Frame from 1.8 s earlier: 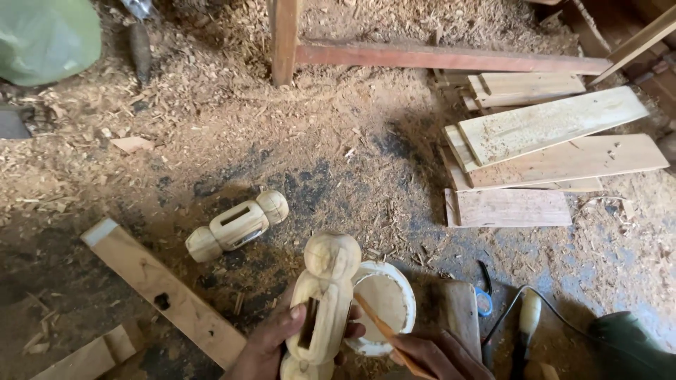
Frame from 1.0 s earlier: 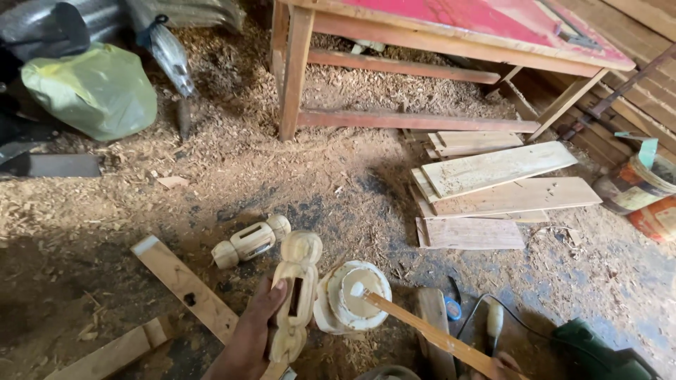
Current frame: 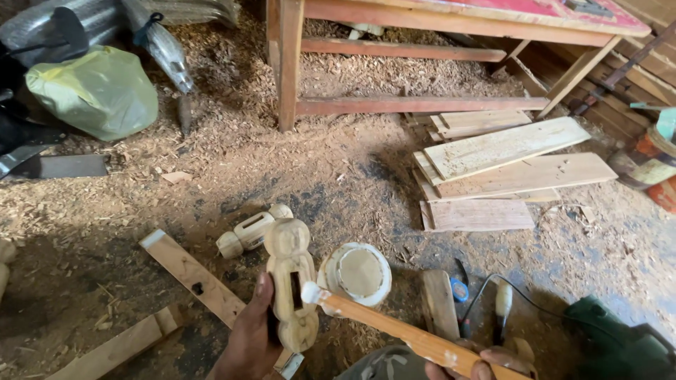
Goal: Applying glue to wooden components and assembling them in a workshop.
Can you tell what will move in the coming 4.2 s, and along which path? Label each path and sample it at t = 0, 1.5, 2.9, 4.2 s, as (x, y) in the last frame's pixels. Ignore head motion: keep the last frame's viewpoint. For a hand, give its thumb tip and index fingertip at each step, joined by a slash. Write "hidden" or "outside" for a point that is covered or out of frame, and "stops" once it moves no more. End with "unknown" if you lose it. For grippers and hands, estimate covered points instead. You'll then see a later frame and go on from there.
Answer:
turned wooden leg with slots: (292, 285) (279, 290) (228, 333) (239, 323)
flat orange wooden glue stick: hidden (336, 370) (312, 377) (458, 326)
left hand: (263, 275)/(299, 265) (246, 293)/(270, 255) (222, 308)/(240, 295) (219, 296)/(253, 303)

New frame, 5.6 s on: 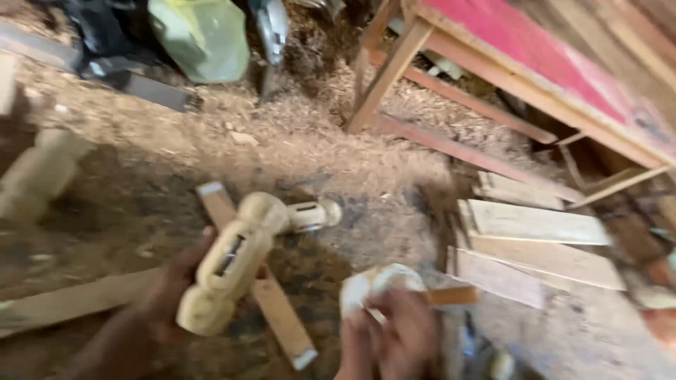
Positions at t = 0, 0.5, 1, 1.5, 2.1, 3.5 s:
turned wooden leg with slots: (232, 262) (331, 333) (311, 320) (341, 268) (352, 268) (352, 268)
wooden rail with dark knot and tenons: (262, 281) (262, 281) (262, 281) (262, 281) (244, 279) outside
left hand: (214, 228)/(258, 253) (309, 314)/(344, 325) (298, 295)/(328, 316) (185, 221)/(189, 208) (121, 218)/(118, 194) (171, 269)/(215, 234)

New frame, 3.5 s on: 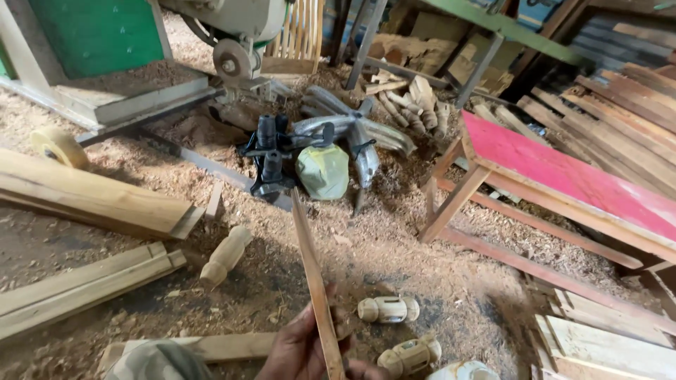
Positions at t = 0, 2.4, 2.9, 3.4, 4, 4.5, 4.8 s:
turned wooden leg with slots: (389, 309) (360, 306) (358, 306) (361, 318) (367, 322) (349, 333) (374, 322)
wooden rail with dark knot and tenons: (319, 301) hidden hidden (457, 364) (470, 352) (471, 266) (436, 254)
left hand: (309, 305)/(331, 288) (368, 295)/(361, 274) (365, 299)/(365, 276) (373, 307)/(368, 292) (373, 305)/(373, 290) (331, 314)/(344, 323) (374, 267)/(368, 247)

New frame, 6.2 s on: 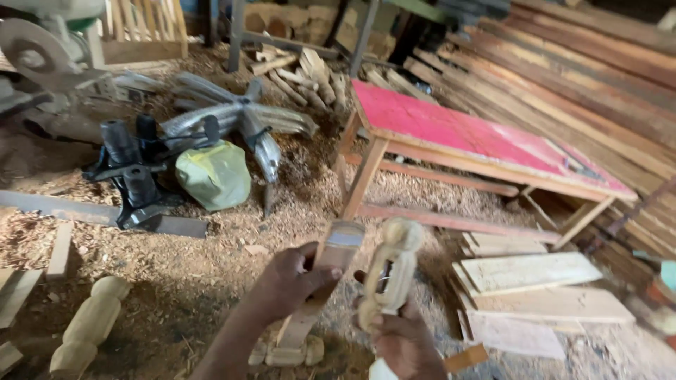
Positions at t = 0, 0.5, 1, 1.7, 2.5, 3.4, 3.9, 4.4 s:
turned wooden leg with slots: (390, 274) (378, 201) (338, 200) (345, 191) (322, 172) (497, 258) (465, 285) (424, 264)
turned wooden leg with slots: (286, 353) (282, 357) (283, 364) (288, 354) (283, 356) (279, 320) (282, 262) (290, 241)
wooden rail with dark knot and tenons: (322, 277) (259, 308) (256, 300) (288, 270) (290, 264) (391, 283) (391, 262) (373, 236)
left hand: (336, 271)/(331, 264) (341, 271)/(333, 267) (343, 264)/(333, 261) (343, 243)/(340, 233) (265, 351)/(269, 352) (266, 323)/(258, 309) (276, 267)/(259, 251) (280, 243)/(272, 237)
right hand: (375, 320)/(379, 269) (391, 251)/(412, 179) (377, 233)/(364, 167) (378, 229)/(371, 170) (316, 193)/(330, 150) (510, 239)/(500, 249) (467, 287)/(455, 290) (422, 278)/(421, 274)

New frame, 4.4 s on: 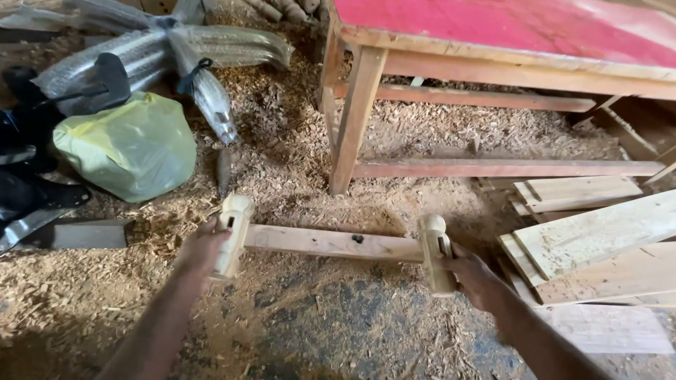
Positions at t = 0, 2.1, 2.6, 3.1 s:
turned wooden leg with slots: (437, 254) (45, 263) stops
turned wooden leg with slots: (230, 236) outside stops
wooden rail with dark knot and tenons: (336, 244) outside stops
left hand: (227, 234)/(220, 222) outside outside outside
right hand: (437, 258)/(437, 247) outside unknown

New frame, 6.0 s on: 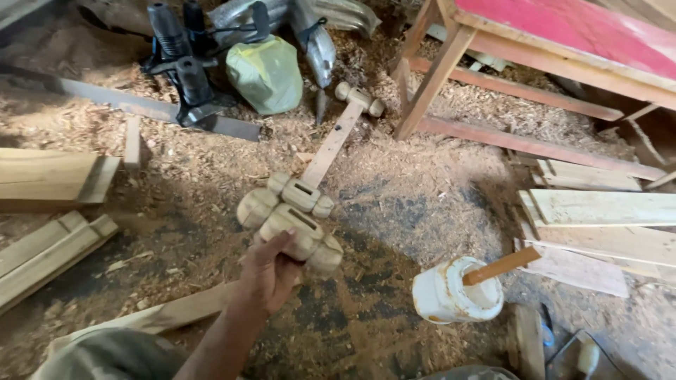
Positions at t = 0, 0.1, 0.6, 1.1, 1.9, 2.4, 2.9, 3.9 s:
turned wooden leg with slots: (289, 231) (280, 237) (275, 247) (278, 248) (296, 276) (299, 287) (311, 283) (312, 286)
flat orange wooden glue stick: (501, 266) (501, 266) (472, 283) (496, 320) (520, 357) (504, 353) (438, 362) (432, 347)
left hand: (291, 234)/(296, 214) (288, 234)/(283, 218) (283, 239)/(268, 241) (288, 243)/(264, 242) (278, 256)/(315, 243) (284, 257)/(317, 251) (299, 262)/(332, 257) (306, 265)/(329, 252)

